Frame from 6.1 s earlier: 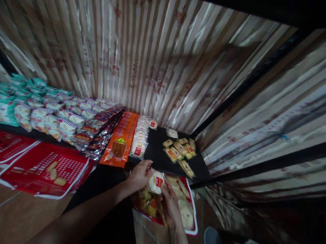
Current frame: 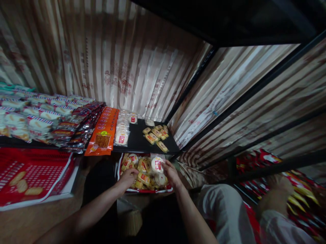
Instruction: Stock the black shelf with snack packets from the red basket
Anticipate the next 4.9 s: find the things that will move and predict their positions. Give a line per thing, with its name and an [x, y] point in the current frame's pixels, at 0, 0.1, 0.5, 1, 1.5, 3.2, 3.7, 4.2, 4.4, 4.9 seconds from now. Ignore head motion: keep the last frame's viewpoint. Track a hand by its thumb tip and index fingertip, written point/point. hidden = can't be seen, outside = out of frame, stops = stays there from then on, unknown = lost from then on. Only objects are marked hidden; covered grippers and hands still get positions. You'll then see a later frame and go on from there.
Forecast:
round white cracker packet with red label: [158, 165] [157, 164] [149, 164] [147, 162] [148, 154] [133, 122] stops
left hand: [137, 176]/[139, 174] [139, 174]/[141, 173] [145, 169]/[144, 165] [143, 166]/[144, 163] [144, 155]/[144, 152] [139, 124]/[138, 122] unknown
right hand: [161, 163]/[160, 162] [159, 163]/[158, 160] [153, 162]/[151, 157] [152, 160]/[150, 156] [153, 154]/[152, 151] [138, 123]/[138, 121] [138, 123]/[139, 120] [152, 132]/[151, 129] [161, 149]/[161, 148] [156, 182]/[160, 172]

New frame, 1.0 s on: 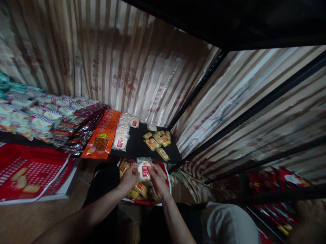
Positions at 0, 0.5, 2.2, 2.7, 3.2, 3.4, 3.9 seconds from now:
round white cracker packet with red label: [144, 170] [146, 161] [134, 126] stops
left hand: [139, 174]/[140, 170] [141, 162]/[142, 159] [139, 128]/[139, 126] unknown
right hand: [149, 168]/[147, 164] [150, 162]/[150, 158] [139, 127]/[139, 124] [139, 127]/[140, 124] [152, 137]/[152, 134] [160, 157]/[160, 155] [153, 192]/[158, 181]

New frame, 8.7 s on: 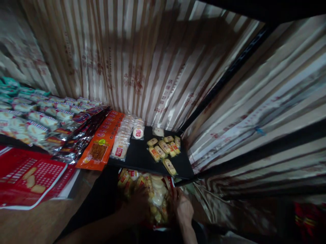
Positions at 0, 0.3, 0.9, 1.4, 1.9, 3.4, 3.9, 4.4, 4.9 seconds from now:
round white cracker packet with red label: hidden hidden [166, 192] [143, 165] [139, 139] [137, 136] stops
left hand: [146, 203]/[151, 201] [144, 204]/[150, 201] [149, 196]/[151, 185] [138, 168]/[139, 165] [139, 155]/[139, 149] [142, 205]/[148, 193] [147, 216]/[150, 202] [145, 204]/[150, 199] [146, 190]/[149, 179]
right hand: [174, 190]/[172, 190] [167, 184]/[168, 181] [177, 194]/[174, 190] [148, 167]/[149, 166] [145, 141]/[145, 140] [161, 192]/[163, 188] [159, 177]/[160, 177] unknown

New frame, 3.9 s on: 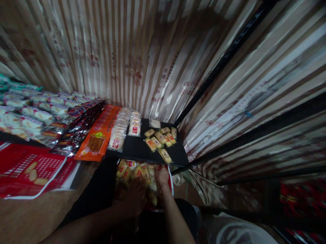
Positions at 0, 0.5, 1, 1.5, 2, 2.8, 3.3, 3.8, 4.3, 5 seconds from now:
round white cracker packet with red label: hidden hidden [148, 174] [138, 154] [135, 135] [133, 132] stops
left hand: [145, 200]/[148, 188] [143, 190]/[148, 185] [143, 177]/[146, 167] [132, 154]/[134, 152] [136, 152]/[137, 142] [134, 144]/[136, 140] [135, 141]/[136, 137] [135, 149]/[136, 140] [135, 148]/[137, 138] [134, 149]/[139, 144]

